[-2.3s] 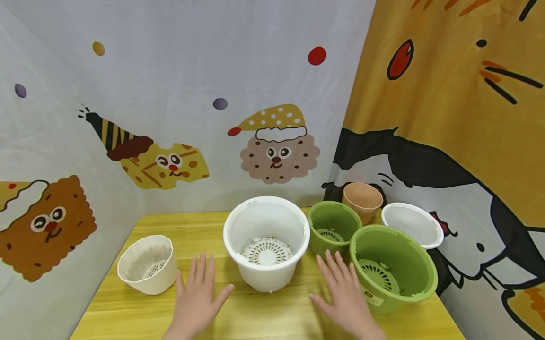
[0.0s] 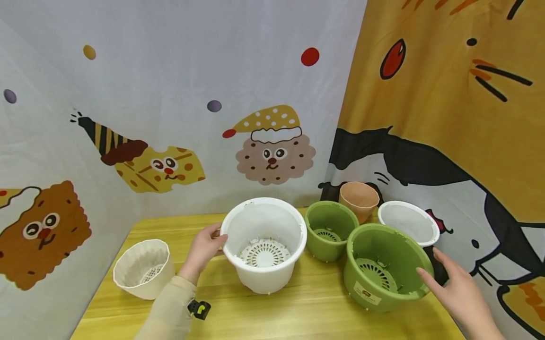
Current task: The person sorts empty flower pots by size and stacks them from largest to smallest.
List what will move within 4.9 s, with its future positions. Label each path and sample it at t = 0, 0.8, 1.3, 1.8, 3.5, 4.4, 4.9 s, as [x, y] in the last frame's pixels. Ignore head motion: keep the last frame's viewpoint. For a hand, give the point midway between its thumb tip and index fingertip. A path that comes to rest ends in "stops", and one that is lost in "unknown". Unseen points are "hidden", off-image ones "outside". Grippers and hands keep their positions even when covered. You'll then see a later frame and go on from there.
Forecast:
right hand: [431, 259] [440, 263] [435, 263] [432, 266] [430, 274] [430, 277] [433, 273]

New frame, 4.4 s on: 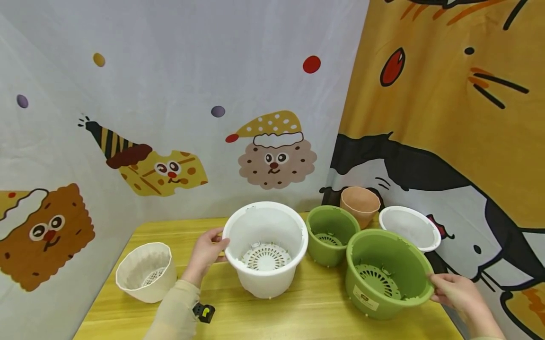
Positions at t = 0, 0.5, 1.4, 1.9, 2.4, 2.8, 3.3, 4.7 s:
large green flower pot: [388, 273] [389, 271] [395, 248] [377, 216] [341, 206] [313, 199] [295, 202] [269, 230]
right hand: [431, 282] [435, 278] [444, 253] [427, 219] unknown

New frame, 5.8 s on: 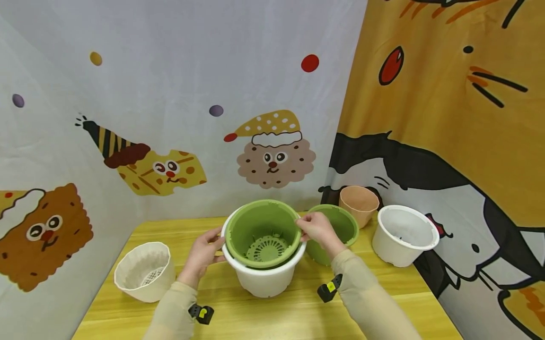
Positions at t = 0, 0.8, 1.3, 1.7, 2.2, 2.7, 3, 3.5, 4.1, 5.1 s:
right hand: [298, 225] [295, 225] [296, 228] [298, 217] [304, 217] [308, 220] [312, 221] [327, 225] [350, 226] [362, 227]

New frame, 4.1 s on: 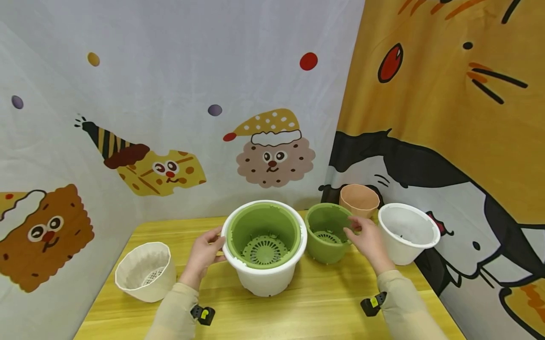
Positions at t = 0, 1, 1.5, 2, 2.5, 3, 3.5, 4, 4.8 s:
right hand: [350, 224] [362, 225] [363, 226] [360, 230] [357, 231] [356, 233] [357, 235] [358, 236] [362, 239]

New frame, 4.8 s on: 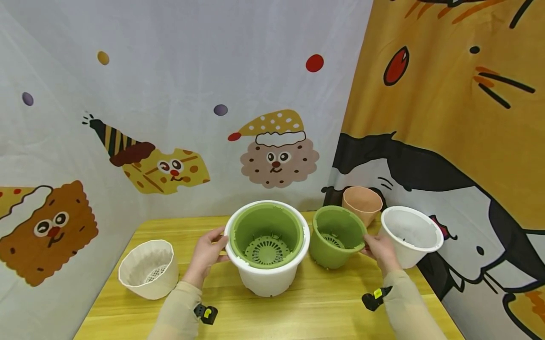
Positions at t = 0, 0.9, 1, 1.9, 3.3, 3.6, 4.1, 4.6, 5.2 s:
small green flower pot: [338, 236] [339, 213] [340, 210] [338, 189] [290, 205] [287, 208] [282, 218] [278, 224] [271, 230]
right hand: [365, 241] [372, 223] [373, 220] [373, 205] [325, 211] [322, 213] [315, 218] [307, 221] [300, 223]

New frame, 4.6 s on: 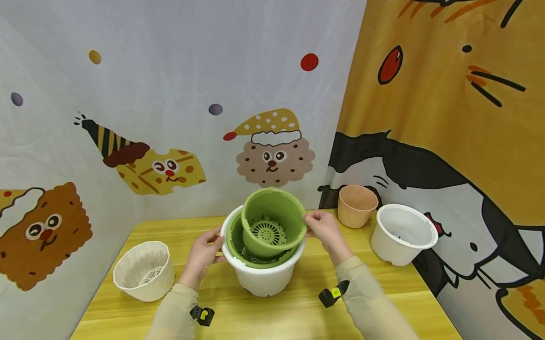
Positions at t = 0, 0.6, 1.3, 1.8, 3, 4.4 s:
small green flower pot: [274, 224] [268, 229] [263, 232] stops
right hand: [304, 220] [297, 222] [289, 222] [289, 223] [295, 218] [326, 229]

